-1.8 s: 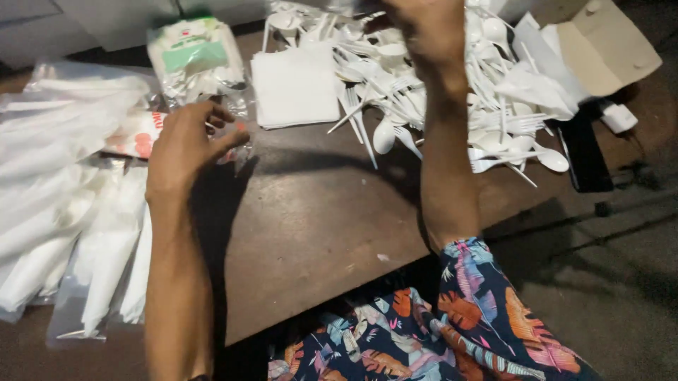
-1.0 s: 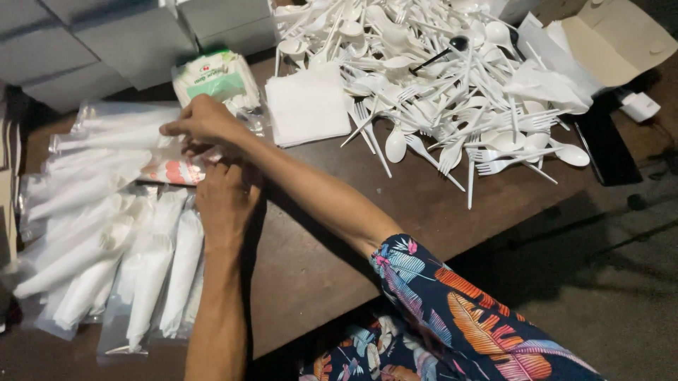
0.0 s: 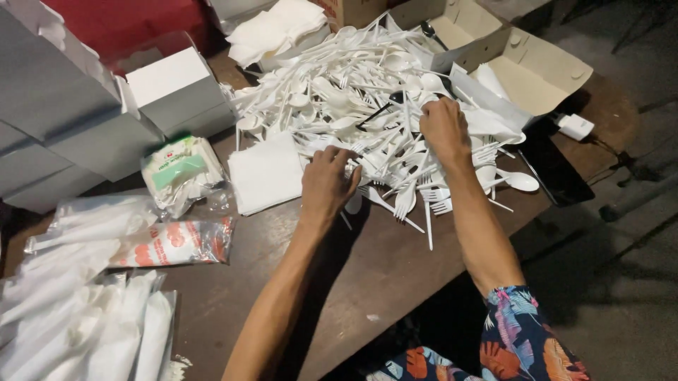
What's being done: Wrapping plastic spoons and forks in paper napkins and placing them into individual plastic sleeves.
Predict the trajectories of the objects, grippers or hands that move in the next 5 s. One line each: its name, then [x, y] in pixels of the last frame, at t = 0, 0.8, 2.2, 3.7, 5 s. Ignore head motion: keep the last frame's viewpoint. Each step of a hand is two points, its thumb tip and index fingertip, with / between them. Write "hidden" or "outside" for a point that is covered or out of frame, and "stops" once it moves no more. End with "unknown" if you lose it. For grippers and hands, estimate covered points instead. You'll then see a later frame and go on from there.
white plastic spoon: hidden hidden [287, 129] [335, 128] [323, 134]
white plastic fork: hidden [320, 129] [266, 172] [330, 121] [323, 136]
white paper napkin: [265, 175] [265, 175] [265, 175] [261, 162] [301, 227]
left hand: [358, 167]/[355, 158] [317, 134]/[312, 139] [252, 152]/[242, 159] [303, 164]/[298, 164] [288, 215]/[266, 184]
right hand: [426, 120]/[423, 115] [399, 112]/[395, 101] [313, 136]/[312, 128] [333, 137]/[328, 141] [306, 184]/[328, 165]

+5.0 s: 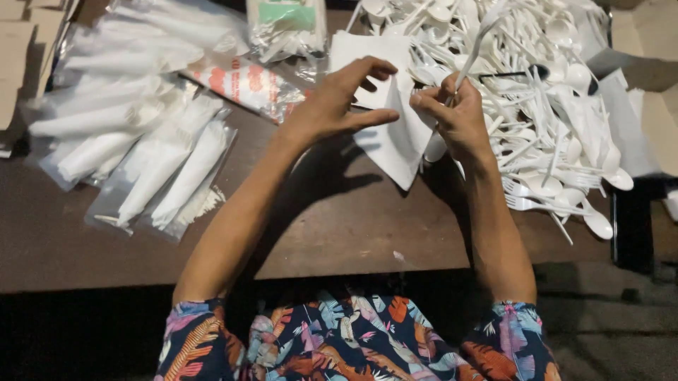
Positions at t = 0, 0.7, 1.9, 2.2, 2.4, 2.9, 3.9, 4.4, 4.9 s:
white plastic spoon: [471, 58] [409, 89] [335, 159] [333, 168] stops
white plastic fork: [468, 61] [378, 104] [339, 159] [344, 145] [354, 146] [359, 151] [353, 148] [330, 168] [330, 172]
white paper napkin: [396, 138] [336, 161] [339, 171] stops
left hand: [398, 118]/[394, 74] [298, 152]/[305, 139] [309, 164]/[307, 157] [305, 159]/[300, 155] [307, 161]/[300, 156] [305, 161]/[300, 154] [313, 152]/[314, 142] [313, 147]/[317, 132] [314, 142]/[317, 133]
right hand: [415, 100]/[449, 95] [377, 139]/[387, 129] [364, 158]/[362, 151] [364, 162]/[365, 152] [366, 167]/[369, 155] [369, 167]/[369, 157] [362, 149]/[363, 139] [354, 151]/[354, 147] [354, 158]/[353, 153]

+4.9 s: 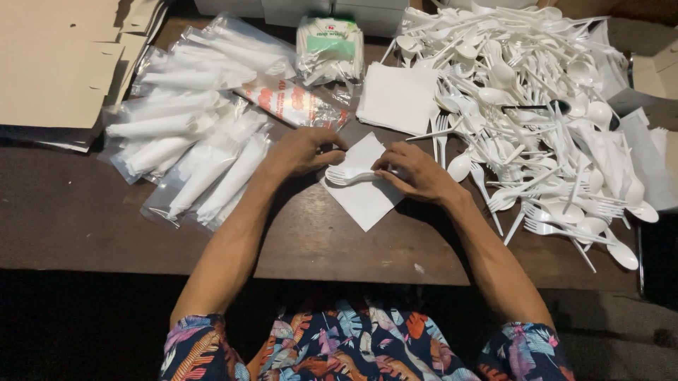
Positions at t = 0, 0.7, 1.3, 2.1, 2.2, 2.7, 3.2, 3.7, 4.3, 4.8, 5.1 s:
white paper napkin: [368, 185] [368, 185] [381, 179] [381, 167] [381, 166] [382, 167] [382, 166] [382, 169] [382, 172] [374, 186] [366, 191]
left hand: [345, 156]/[347, 148] [346, 147]/[344, 143] [366, 230]/[362, 217] [360, 168]/[363, 165] [360, 168]/[367, 164] [370, 180]/[366, 168] [367, 167]/[362, 161] [371, 172]/[363, 162] [370, 166]/[372, 149] [364, 171]/[365, 158] [347, 185]/[342, 180]
right hand: [380, 173]/[379, 168] [382, 161]/[379, 152] [374, 144]/[375, 137] [375, 144]/[375, 128] [375, 142]/[375, 128] [376, 143]/[376, 128] [377, 140]/[375, 128] [377, 142]/[376, 129] [378, 141]/[377, 128] [379, 150]/[375, 130] [376, 175]/[368, 153]

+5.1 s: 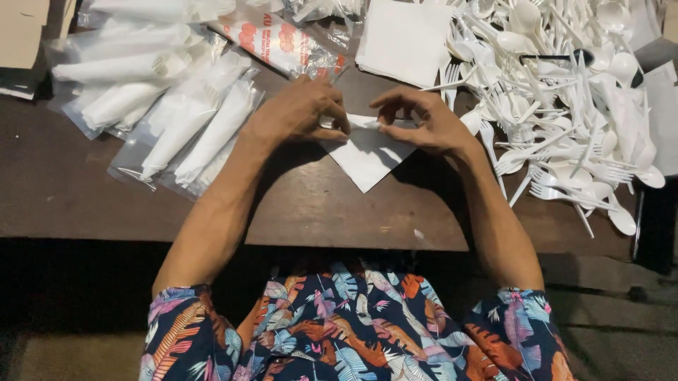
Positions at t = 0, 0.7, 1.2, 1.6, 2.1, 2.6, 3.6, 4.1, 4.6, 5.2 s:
white paper napkin: [367, 148] [366, 151] [379, 155] [385, 151] [377, 127] [380, 123] [371, 111] [370, 114] [370, 101] [382, 64]
left hand: [345, 141]/[340, 135] [362, 136]/[361, 125] [366, 178]/[356, 156] [366, 176]/[365, 162] [370, 120]/[368, 106] [373, 112]/[369, 103] [368, 135]/[371, 84] [364, 141]/[377, 83] [383, 111]/[353, 26] [373, 90]/[374, 72]
right hand: [380, 130]/[372, 104] [382, 128]/[381, 118] [380, 133]/[384, 128] [378, 130]/[385, 126] [378, 129]/[385, 119] [385, 145]/[383, 92] [380, 132]/[384, 110] [379, 133]/[385, 121] [378, 125]/[373, 118] [383, 104]/[380, 91]

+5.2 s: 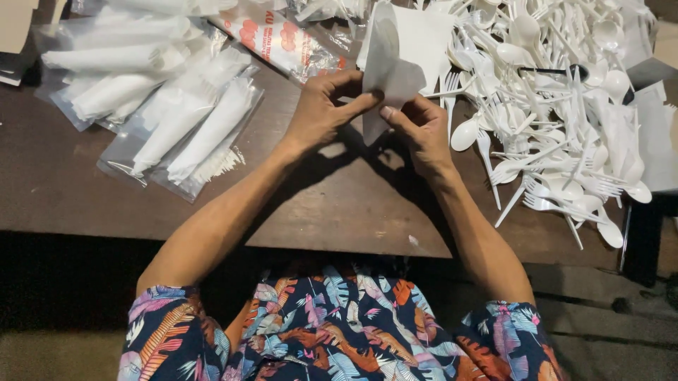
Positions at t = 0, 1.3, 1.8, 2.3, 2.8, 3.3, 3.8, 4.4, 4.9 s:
white plastic fork: hidden [423, 92] [408, 63] [424, 79] [424, 85] [436, 87] [440, 95] [441, 100] hidden
white paper napkin: [386, 72] [398, 119] [394, 92] [402, 102] [401, 104] [406, 110] [406, 110] [405, 106] [396, 115]
left hand: [375, 98]/[378, 80] [392, 128]/[396, 107] [384, 106]/[390, 95] [396, 126]/[390, 104] [394, 128]/[386, 108] [394, 140]/[397, 125] [361, 147]/[370, 119] [372, 110]/[387, 103] [361, 141]/[392, 88]
right hand: [384, 111]/[382, 98] [422, 91]/[430, 80] [411, 108]/[413, 88] [408, 105]/[417, 91] [407, 109]/[415, 85] [406, 101]/[421, 87] [415, 98]/[430, 97] [414, 96]/[417, 95] [415, 109]/[420, 107]

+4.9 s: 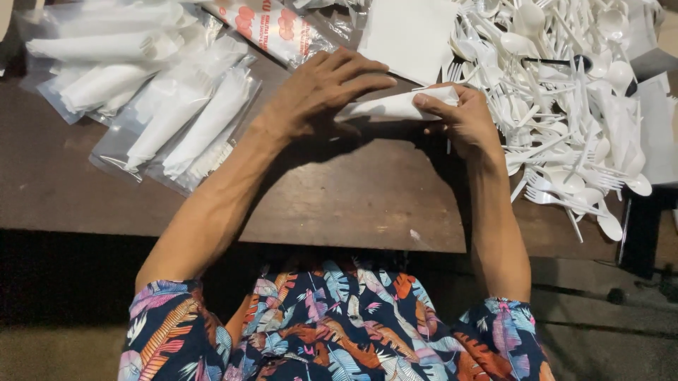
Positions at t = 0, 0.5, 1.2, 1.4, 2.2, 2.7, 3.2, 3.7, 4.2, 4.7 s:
white paper napkin: [397, 106] [399, 112] [404, 88] [410, 60] [379, 93] [383, 106] [382, 112] [389, 129] stops
left hand: [361, 133]/[393, 78] [374, 111]/[386, 109] [384, 90]/[361, 83] [391, 93]/[374, 110] [380, 80]/[375, 94] [388, 97]/[381, 97] [375, 91]/[363, 87] [378, 134]/[374, 126] [368, 134]/[364, 122] [339, 78]/[313, 59]
right hand: [416, 99]/[421, 97] [410, 105]/[416, 106] [427, 94]/[435, 92] [438, 76]/[447, 74] [394, 112]/[397, 98] [400, 119]/[397, 92] [398, 129]/[396, 118] [402, 133]/[397, 117] [391, 142]/[393, 128] [399, 120]/[407, 101]

